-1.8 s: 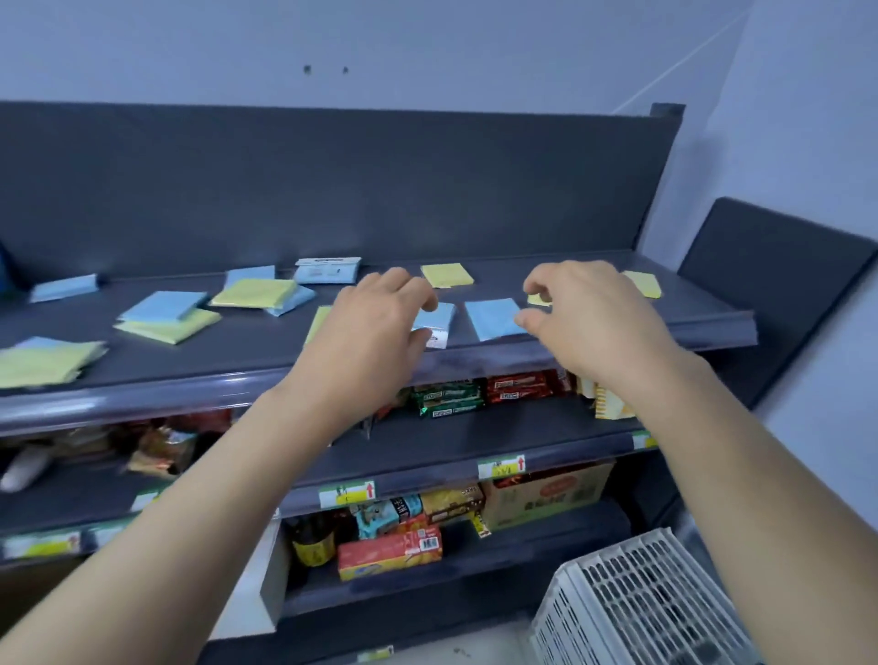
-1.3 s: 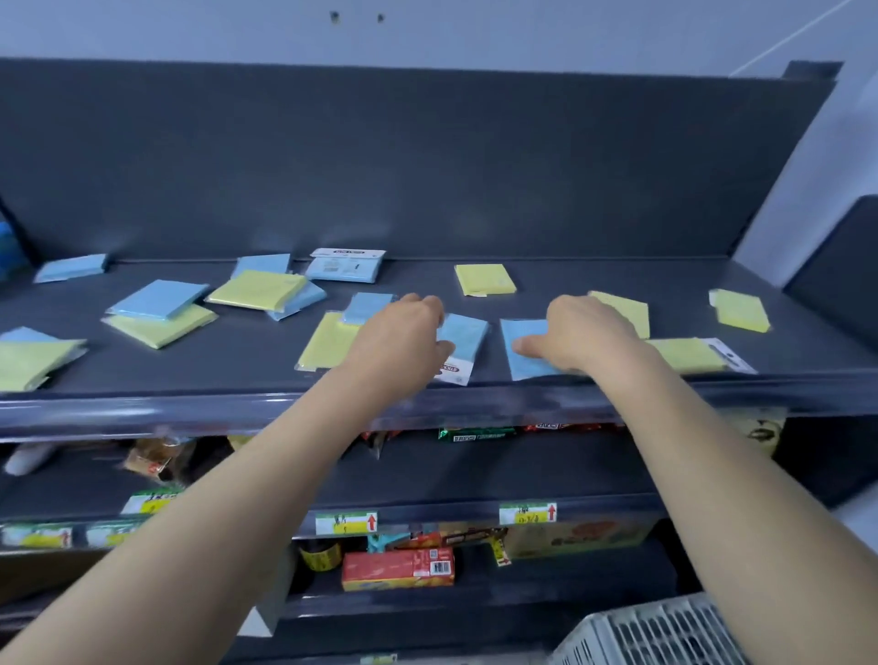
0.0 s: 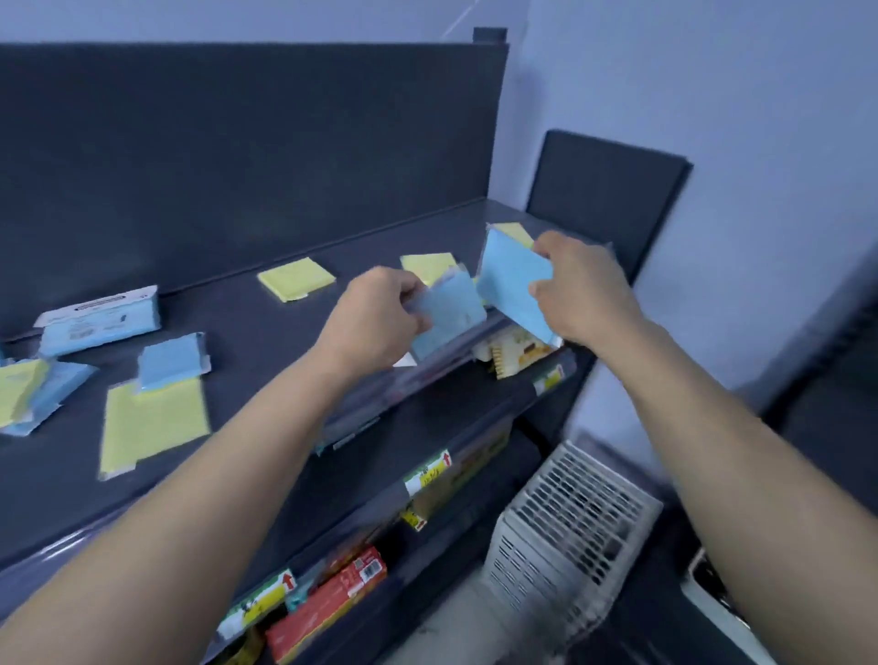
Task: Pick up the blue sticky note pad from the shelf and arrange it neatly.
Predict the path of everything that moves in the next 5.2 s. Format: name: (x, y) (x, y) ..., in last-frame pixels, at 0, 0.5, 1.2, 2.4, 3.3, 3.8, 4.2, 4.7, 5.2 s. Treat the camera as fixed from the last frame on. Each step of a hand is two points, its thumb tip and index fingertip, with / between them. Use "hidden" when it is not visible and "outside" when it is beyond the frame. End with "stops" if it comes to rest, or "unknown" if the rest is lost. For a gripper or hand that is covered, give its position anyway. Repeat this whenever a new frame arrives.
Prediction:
blue sticky note pad: (443, 313) outside hidden outside outside stops
blue sticky note pad: (519, 284) outside hidden outside outside stops
left hand: (423, 318)/(417, 319) outside unknown
right hand: (542, 276)/(534, 254) outside unknown

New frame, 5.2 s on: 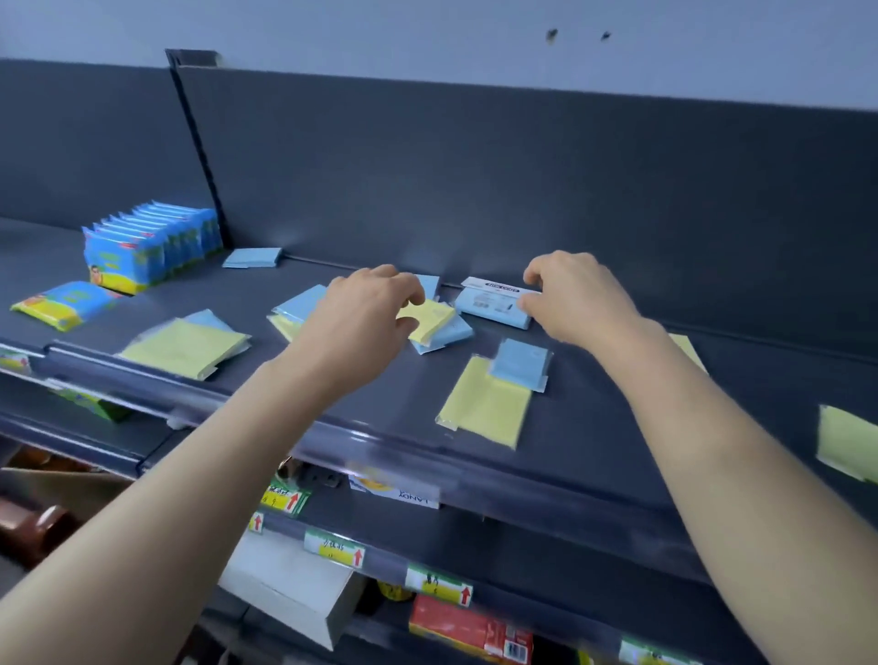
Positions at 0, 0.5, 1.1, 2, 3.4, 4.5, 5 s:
blue sticky note pad with white header: (495, 303) (491, 298) (501, 265) (564, 265) hidden hidden hidden
blue sticky note pad: (447, 333) (446, 332) (440, 332) (488, 280) hidden hidden hidden
yellow sticky note pad: (427, 319) (433, 319) (390, 333) (395, 355) stops
left hand: (413, 311)/(419, 293) (455, 332)/(449, 305) (455, 345)/(428, 315) (482, 268)/(484, 260) unknown
right hand: (544, 297)/(540, 290) (488, 306)/(521, 298) (521, 271)/(530, 263) (590, 265)/(588, 248) unknown

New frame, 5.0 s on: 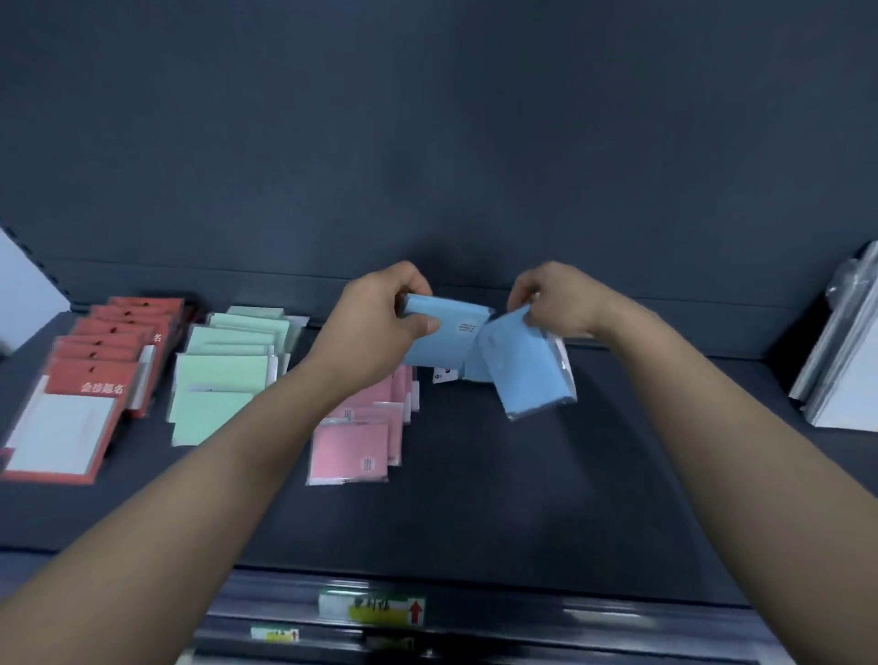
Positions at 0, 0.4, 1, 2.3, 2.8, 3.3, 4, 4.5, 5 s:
blue sticky note pad with white header: (528, 363) (499, 378) (502, 354) stops
blue sticky note pad: (443, 332) (435, 379) (491, 398) hidden hidden hidden hidden hidden hidden
left hand: (435, 315)/(426, 308) (432, 364)/(424, 355) (481, 382)/(469, 349) unknown
right hand: (536, 310)/(511, 315) (473, 336)/(444, 318) (529, 291)/(518, 280) unknown

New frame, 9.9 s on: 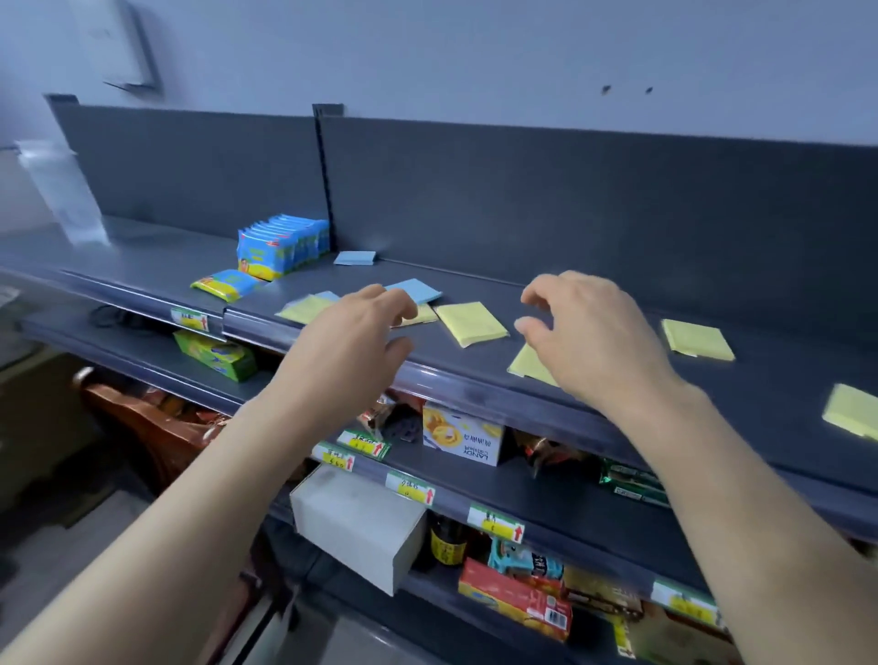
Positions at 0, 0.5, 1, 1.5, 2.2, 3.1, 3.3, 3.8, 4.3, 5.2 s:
blue sticky note pad: (414, 291) (414, 291) (416, 290) (450, 267) (512, 263) outside hidden hidden hidden hidden
small green sticky note pad: hidden hidden hidden (548, 286) (583, 273) outside hidden hidden hidden hidden
left hand: (407, 332)/(410, 312) (391, 290)/(386, 280) (414, 298)/(385, 282) (447, 258)/(442, 250) (507, 254)/(502, 246) outside unknown
right hand: (525, 307)/(524, 293) (476, 266)/(479, 260) (488, 264)/(497, 267) (547, 294)/(561, 291) (592, 273)/(597, 267) unknown

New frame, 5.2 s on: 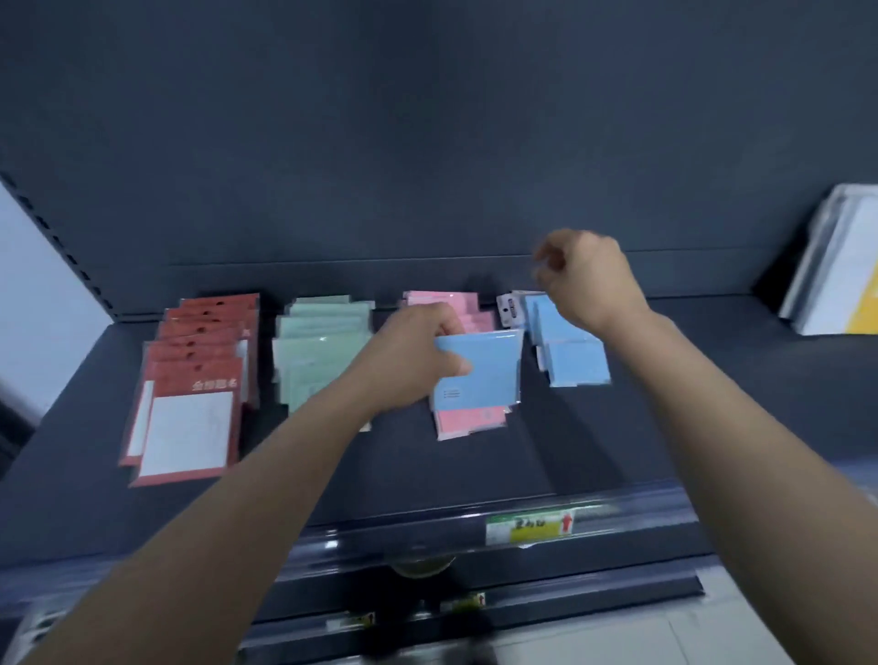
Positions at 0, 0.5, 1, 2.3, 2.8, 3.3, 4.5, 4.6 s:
blue sticky note pad: (477, 370) (599, 354) (611, 360) hidden hidden hidden hidden hidden
left hand: (467, 362)/(456, 350) (578, 355)/(566, 335) (471, 302)/(465, 275) unknown
right hand: (547, 264)/(538, 257) (651, 275)/(641, 272) (524, 252)/(515, 246) unknown

